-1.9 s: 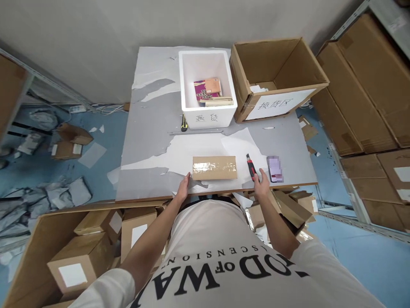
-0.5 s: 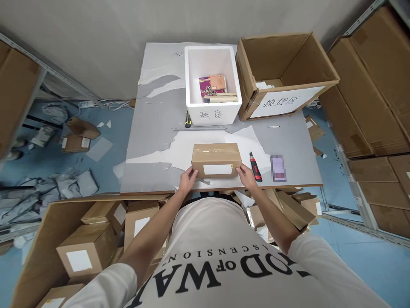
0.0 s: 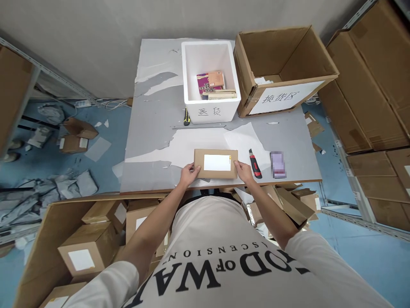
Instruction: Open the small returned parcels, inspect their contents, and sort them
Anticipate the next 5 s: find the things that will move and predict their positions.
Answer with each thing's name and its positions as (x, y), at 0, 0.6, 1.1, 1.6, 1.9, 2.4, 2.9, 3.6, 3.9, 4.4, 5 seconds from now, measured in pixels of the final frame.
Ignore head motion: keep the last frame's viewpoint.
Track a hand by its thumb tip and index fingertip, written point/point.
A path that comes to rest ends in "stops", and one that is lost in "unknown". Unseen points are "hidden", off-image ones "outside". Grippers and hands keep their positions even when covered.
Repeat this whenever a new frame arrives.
left hand: (200, 167)/(197, 163) (201, 166)/(199, 163) (194, 168)/(195, 165) (199, 176)/(199, 172) (196, 171)/(196, 168) (197, 161)/(196, 165) (197, 161)/(196, 166) (199, 175)/(198, 169) (196, 167)/(196, 163) (200, 167)/(198, 161) (196, 170)/(194, 164)
right hand: (235, 161)/(232, 166) (233, 159)/(231, 162) (238, 165)/(234, 164) (232, 176)/(232, 166) (235, 170)/(232, 164) (235, 160)/(235, 169) (235, 160)/(234, 163) (234, 173)/(232, 166) (237, 165)/(234, 163) (235, 160)/(234, 165) (240, 165)/(237, 164)

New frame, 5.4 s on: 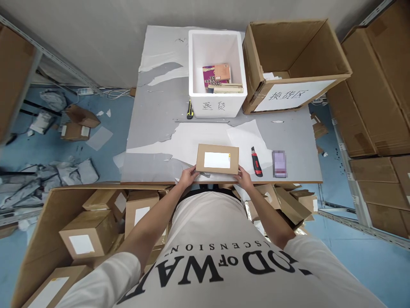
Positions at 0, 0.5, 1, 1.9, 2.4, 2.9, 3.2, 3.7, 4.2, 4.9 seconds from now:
red and black utility knife: (256, 162) (256, 162) (256, 162) (255, 159) (254, 142) (214, 153) (213, 153) (225, 154) (255, 160) (259, 162)
left hand: (201, 174)/(199, 165) (196, 157)/(196, 154) (203, 157)/(199, 153) (208, 168)/(208, 159) (211, 174)/(211, 162) (211, 178)/(212, 160) (211, 178)/(212, 160) (211, 179)/(212, 160) (213, 179)/(213, 160) (211, 174)/(213, 161)
right hand: (234, 176)/(235, 164) (239, 158)/(236, 159) (235, 152)/(233, 158) (252, 162)/(256, 159) (252, 151)/(254, 143) (215, 158)/(205, 152) (218, 158)/(205, 152) (233, 156)/(218, 154) (270, 164)/(246, 157) (268, 168)/(256, 158)

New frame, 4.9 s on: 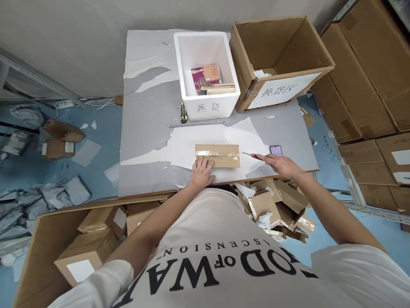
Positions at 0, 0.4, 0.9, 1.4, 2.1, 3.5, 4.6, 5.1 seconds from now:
red and black utility knife: (260, 157) (249, 163) (248, 164) (250, 164) (250, 181) (249, 139) (249, 155) (239, 171)
left hand: (214, 176)/(214, 163) (217, 171)/(214, 146) (217, 170)/(213, 145) (218, 169)/(213, 145) (218, 169)/(213, 144) (200, 160)/(198, 158) (207, 154)/(203, 151) (212, 131)/(213, 132)
right hand: (269, 163)/(256, 154) (252, 165)/(251, 157) (251, 167)/(251, 158) (252, 168)/(250, 160) (253, 183)/(249, 175) (245, 139)/(246, 138) (246, 158)/(246, 155) (239, 171)/(237, 168)

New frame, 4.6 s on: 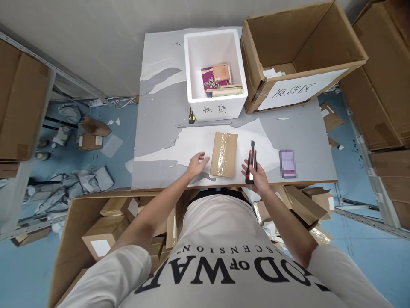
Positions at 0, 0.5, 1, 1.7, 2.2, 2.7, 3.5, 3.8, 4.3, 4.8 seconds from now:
red and black utility knife: (251, 163) (240, 178) (251, 154) (255, 153) (252, 161) (252, 160) (254, 174) (257, 179) (257, 164) (253, 161)
left hand: (210, 158)/(206, 154) (217, 135)/(219, 135) (199, 143)/(199, 142) (215, 164)/(207, 142) (220, 170)/(216, 142) (220, 168)/(216, 143) (220, 168)/(216, 143) (220, 169)/(216, 144) (217, 177)/(218, 162) (212, 181)/(215, 166)
right hand: (249, 165)/(249, 161) (241, 178)/(240, 174) (250, 154)/(251, 151) (252, 155)/(251, 152) (251, 164)/(253, 153) (253, 166)/(252, 154) (256, 178)/(252, 167) (261, 183)/(258, 172) (261, 172)/(262, 155) (251, 166)/(254, 156)

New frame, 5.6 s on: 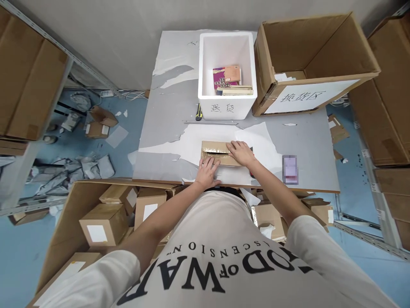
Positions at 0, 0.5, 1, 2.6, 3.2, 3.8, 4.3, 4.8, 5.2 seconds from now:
small green and yellow book: hidden hidden hidden hidden (223, 148) (223, 148) (220, 158) hidden hidden
left hand: (220, 182)/(219, 161) (218, 183)/(219, 162) (211, 170)/(212, 155) (219, 160)/(215, 156) (217, 169)/(202, 143) (216, 167)/(203, 142) (216, 167)/(205, 144) (218, 169)/(204, 146) (219, 170)/(205, 147)
right hand: (229, 154)/(226, 145) (231, 132)/(235, 134) (229, 147)/(225, 138) (227, 157)/(230, 156) (233, 164)/(247, 146) (233, 156)/(229, 147) (226, 160)/(226, 157) (230, 156)/(228, 151) (233, 161)/(229, 153)

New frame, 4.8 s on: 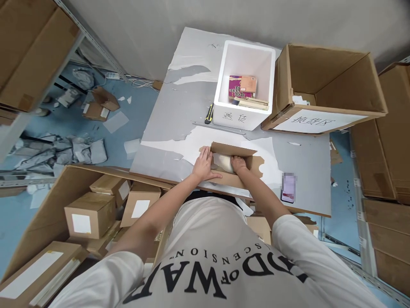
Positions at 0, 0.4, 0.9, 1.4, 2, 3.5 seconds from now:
translucent white foam sleeve: (224, 163) (225, 165) (228, 164) (239, 162) (232, 167) (171, 155)
small green and yellow book: hidden hidden hidden (242, 154) (235, 160) (241, 161)
left hand: (222, 178)/(212, 152) (223, 180)/(213, 153) (225, 166)/(216, 145) (234, 158)/(232, 159) (227, 165)/(226, 163) (167, 152)/(152, 145)
right hand: (234, 166)/(232, 160) (236, 172)/(233, 163) (244, 161)/(235, 157) (264, 151)/(262, 136) (237, 174)/(242, 168) (246, 172)/(248, 166)

